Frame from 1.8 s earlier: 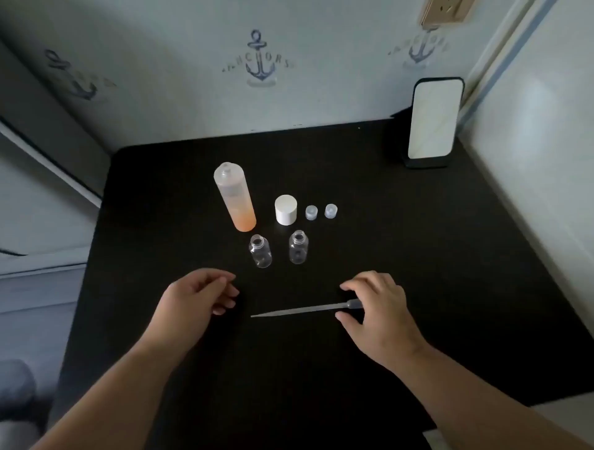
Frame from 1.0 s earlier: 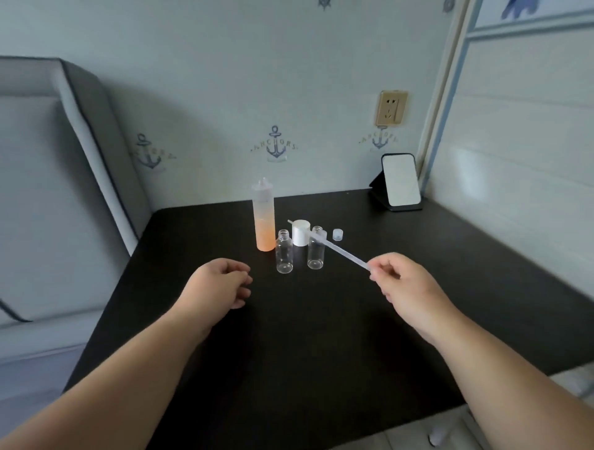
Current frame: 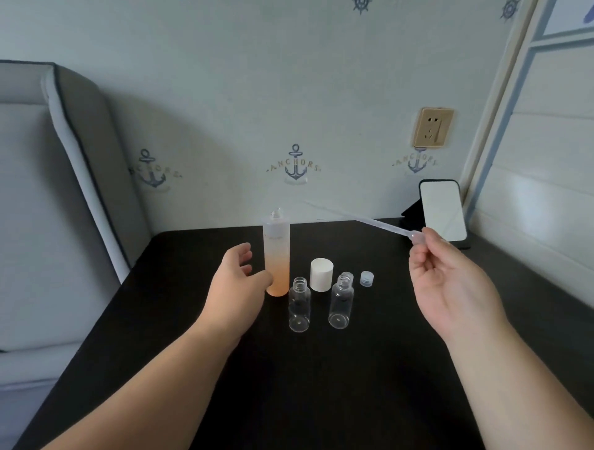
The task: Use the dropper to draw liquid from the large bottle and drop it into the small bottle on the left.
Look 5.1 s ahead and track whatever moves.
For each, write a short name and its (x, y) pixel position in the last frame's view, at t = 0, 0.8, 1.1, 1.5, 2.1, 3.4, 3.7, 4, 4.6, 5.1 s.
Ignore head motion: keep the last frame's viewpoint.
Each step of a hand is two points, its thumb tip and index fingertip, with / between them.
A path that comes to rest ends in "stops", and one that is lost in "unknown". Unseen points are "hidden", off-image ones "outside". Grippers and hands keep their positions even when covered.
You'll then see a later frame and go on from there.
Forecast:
clear plastic dropper: (374, 223) (361, 244) (374, 235) (377, 235) (378, 229) (323, 212) (349, 206) (372, 211) (388, 257) (389, 259)
left hand: (267, 275)/(245, 238) (289, 269)/(276, 254) (286, 271)/(276, 252) (285, 275)/(285, 254) (278, 278)/(279, 259) (282, 277)/(281, 260) (283, 278)/(283, 260) (285, 277)/(285, 262) (291, 276)/(275, 251) (269, 299)/(272, 275)
right hand: (424, 237)/(418, 230) (422, 248)/(408, 244) (440, 243)/(424, 236) (437, 238)/(428, 236) (434, 220)/(428, 223) (354, 178)/(352, 189) (402, 174)/(395, 181) (440, 191)/(430, 195) (446, 245)/(435, 247) (447, 247)/(435, 249)

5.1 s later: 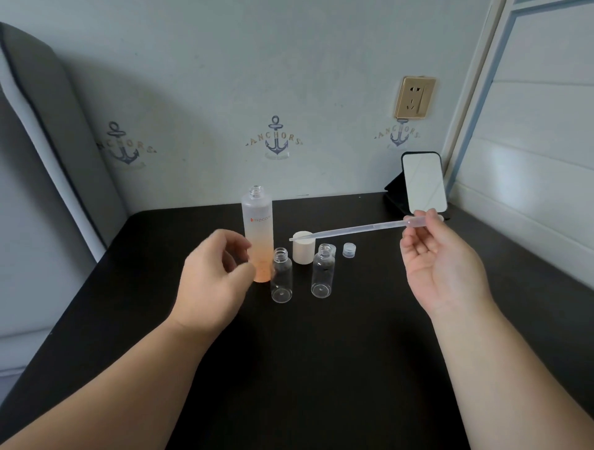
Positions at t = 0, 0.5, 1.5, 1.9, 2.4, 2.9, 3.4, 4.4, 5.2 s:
clear plastic dropper: (368, 227) (373, 233) (376, 249) (374, 255) (371, 259) (376, 255) (375, 239) (368, 241) (380, 223)
large frosted orange bottle: (259, 235) (259, 235) (259, 235) (259, 235) (259, 235) (259, 235) (259, 235) (257, 233) (269, 250)
small clear bottle: (281, 276) (284, 275) (282, 290) (287, 294) (291, 296) (293, 298) (299, 305) (302, 311) (302, 311)
left hand: (248, 270)/(251, 245) (301, 285)/(281, 271) (294, 310)/(291, 285) (295, 311)/(298, 272) (300, 313)/(300, 270) (305, 317)/(304, 287) (316, 329)/(300, 310) (276, 241)/(257, 229) (280, 271)/(276, 243)
right hand: (424, 213)/(412, 215) (431, 217)/(422, 222) (433, 227)/(420, 230) (428, 231)/(414, 231) (418, 236)/(412, 234) (426, 232)/(420, 227) (429, 235)/(418, 231) (421, 237)/(411, 232) (443, 228)/(433, 226)

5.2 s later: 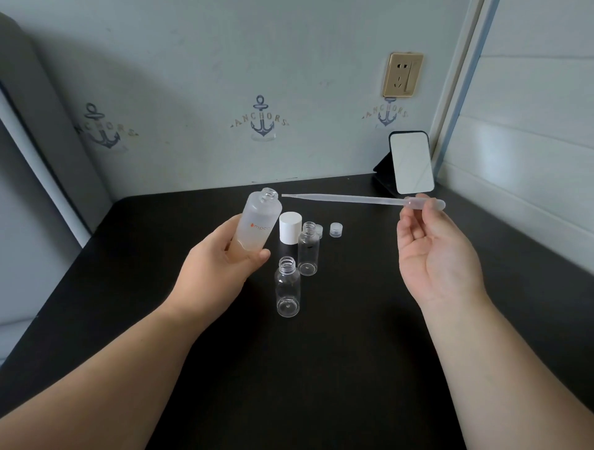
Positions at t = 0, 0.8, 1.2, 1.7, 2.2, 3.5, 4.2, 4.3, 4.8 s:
clear plastic dropper: (364, 199) (367, 197) (353, 195) (332, 200) (320, 205) (367, 207) (366, 227) stops
large frosted orange bottle: (253, 229) (258, 234) (258, 237) (261, 239) (262, 239) (253, 229) stops
left hand: (265, 249)/(260, 222) (263, 255)/(253, 207) (260, 255)/(251, 208) (264, 256)/(256, 212) (264, 256)/(257, 213) (269, 246)/(264, 224) (267, 239)/(254, 225) (241, 236)/(239, 220) (305, 303)/(291, 281)
right hand: (425, 202)/(415, 200) (420, 190)/(420, 188) (406, 183)/(407, 180) (377, 182)/(376, 183) (362, 189)/(360, 185) (424, 199)/(422, 199) (414, 203)/(408, 200) (415, 204)/(408, 200) (418, 200)/(410, 195)

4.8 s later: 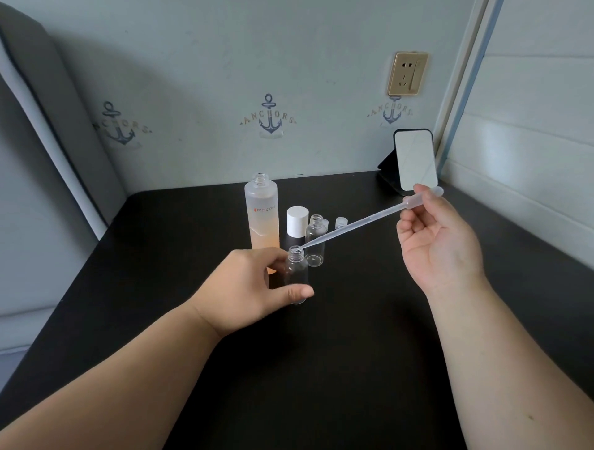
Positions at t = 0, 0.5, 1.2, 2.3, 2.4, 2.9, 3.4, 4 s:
clear plastic dropper: (371, 218) (374, 220) (368, 228) (376, 215) (376, 213) (364, 209) (368, 192) (373, 198)
left hand: (313, 288)/(299, 269) (303, 290)/(299, 273) (300, 288)/(302, 275) (315, 292)/(303, 258) (295, 261)/(290, 243) (279, 236)/(257, 208) (281, 240)/(277, 212) (272, 243)/(269, 209)
right hand: (420, 194)/(413, 189) (423, 192)/(418, 192) (412, 198)/(413, 197) (422, 198)/(416, 194) (425, 197)/(418, 194) (416, 198)/(408, 196) (426, 194)/(415, 195) (427, 194)/(428, 193)

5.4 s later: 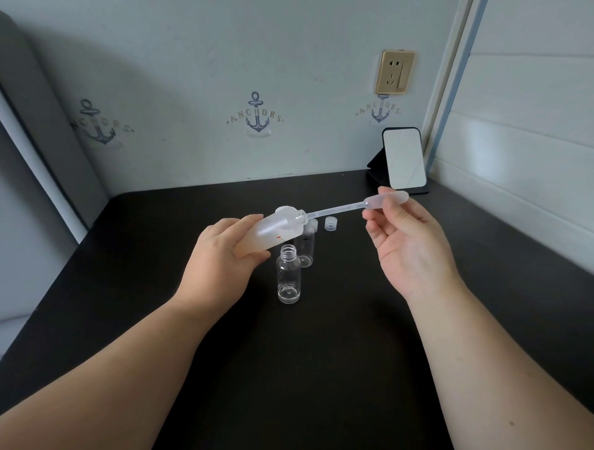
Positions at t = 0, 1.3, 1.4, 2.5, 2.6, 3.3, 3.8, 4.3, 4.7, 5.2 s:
clear plastic dropper: (329, 212) (364, 216) (365, 217) (365, 219) (366, 218) (365, 224) (366, 224) (366, 215) (365, 214) (359, 210)
large frosted orange bottle: (265, 235) (252, 225) stops
left hand: (263, 249)/(257, 213) (266, 237)/(247, 213) (267, 237)/(247, 214) (305, 297)/(292, 262) (299, 294)/(292, 262) (287, 291)/(300, 261) (287, 291)/(299, 261) (297, 300)/(291, 259) (239, 236)/(238, 220) (271, 247)/(246, 211)
right hand: (385, 200)/(378, 193) (416, 193)/(410, 195) (415, 194)/(410, 195) (413, 195)/(408, 194) (413, 194)/(410, 194) (409, 195)/(412, 200) (410, 195)/(419, 199) (412, 198)/(407, 193) (416, 198)/(406, 195) (407, 199)/(402, 196)

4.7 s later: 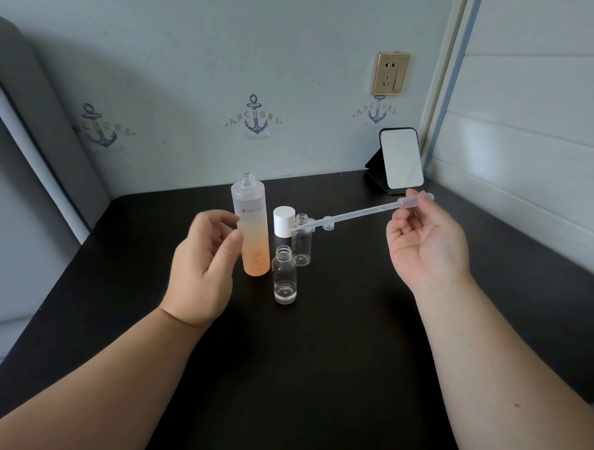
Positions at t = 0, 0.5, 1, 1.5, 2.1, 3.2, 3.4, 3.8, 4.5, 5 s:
clear plastic dropper: (361, 212) (355, 208) (354, 191) (359, 195) (349, 206) (328, 210) (339, 205) (356, 195) (358, 219) (359, 220)
large frosted orange bottle: (251, 225) (251, 224) (254, 224) (258, 225) (263, 232) (264, 233) (260, 231) (251, 223) (244, 224) (245, 225)
left hand: (236, 234)/(236, 219) (269, 246)/(245, 211) (263, 243)/(252, 215) (258, 249)/(259, 217) (256, 253)/(254, 217) (257, 252)/(253, 218) (254, 252)/(250, 217) (253, 243)/(248, 215) (262, 236)/(235, 213) (224, 233)/(230, 225)
right hand: (410, 197)/(401, 193) (401, 198)/(396, 194) (405, 194)/(402, 194) (415, 192)/(408, 188) (400, 195)/(401, 191) (380, 200)/(374, 193) (393, 195)/(387, 192) (410, 194)/(408, 196) (404, 198)/(400, 197) (404, 197)/(398, 193)

